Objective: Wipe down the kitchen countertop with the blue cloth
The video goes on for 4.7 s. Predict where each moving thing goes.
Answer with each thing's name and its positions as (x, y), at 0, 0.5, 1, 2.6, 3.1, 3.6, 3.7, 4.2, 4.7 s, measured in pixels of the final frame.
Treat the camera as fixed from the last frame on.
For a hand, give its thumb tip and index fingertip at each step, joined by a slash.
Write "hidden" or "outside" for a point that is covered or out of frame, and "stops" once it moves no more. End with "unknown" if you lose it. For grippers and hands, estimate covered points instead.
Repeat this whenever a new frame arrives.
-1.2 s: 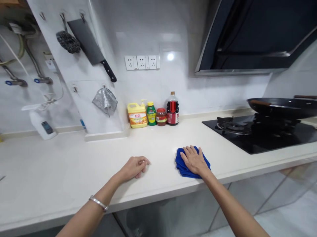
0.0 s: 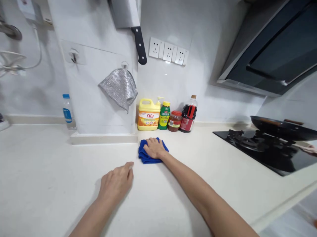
blue cloth: (153, 151) (166, 139) (166, 156) (178, 138) (149, 140) (150, 169) (152, 174) (218, 200) (260, 181)
right hand: (144, 145)/(145, 142) (160, 133)/(161, 133) (156, 152)/(157, 146) (172, 133)/(175, 135) (143, 135)/(146, 134) (138, 167)/(140, 155) (139, 171)/(141, 158) (206, 194)/(198, 176) (247, 173)/(241, 167)

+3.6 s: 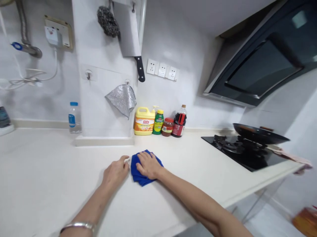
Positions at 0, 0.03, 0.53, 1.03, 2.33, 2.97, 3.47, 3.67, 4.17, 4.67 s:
blue cloth: (146, 167) (147, 171) (199, 190) (234, 176) (200, 168) (188, 156) stops
left hand: (125, 162)/(128, 158) (125, 162)/(128, 158) (127, 162)/(130, 164) (127, 159)/(128, 161) (158, 181)/(160, 178) unknown
right hand: (136, 165)/(137, 155) (136, 168)/(138, 158) (190, 185)/(185, 172) (224, 169)/(221, 165) (193, 160)/(193, 156) (183, 148)/(186, 149) (183, 148)/(186, 149) stops

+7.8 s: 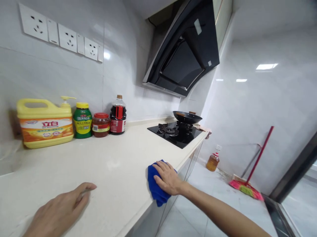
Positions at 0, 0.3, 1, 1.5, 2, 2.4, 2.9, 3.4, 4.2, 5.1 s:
blue cloth: (160, 182) (166, 166) (150, 142) (119, 161) (125, 209) (148, 179) (118, 167) (14, 203) outside outside
right hand: (153, 177)/(152, 165) (159, 160)/(158, 155) (145, 137)/(148, 138) (108, 159)/(110, 152) (107, 212)/(104, 191) (138, 175)/(137, 167) (110, 160)/(117, 158) outside/(4, 188) outside/(67, 224) outside

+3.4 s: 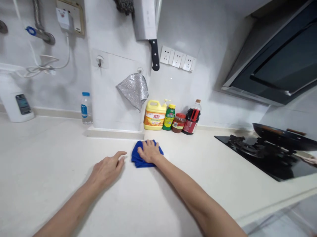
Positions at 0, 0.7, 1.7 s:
blue cloth: (147, 153) (203, 212) (141, 200)
right hand: (138, 148)/(142, 144) (189, 206)/(178, 183) (125, 201)/(123, 177)

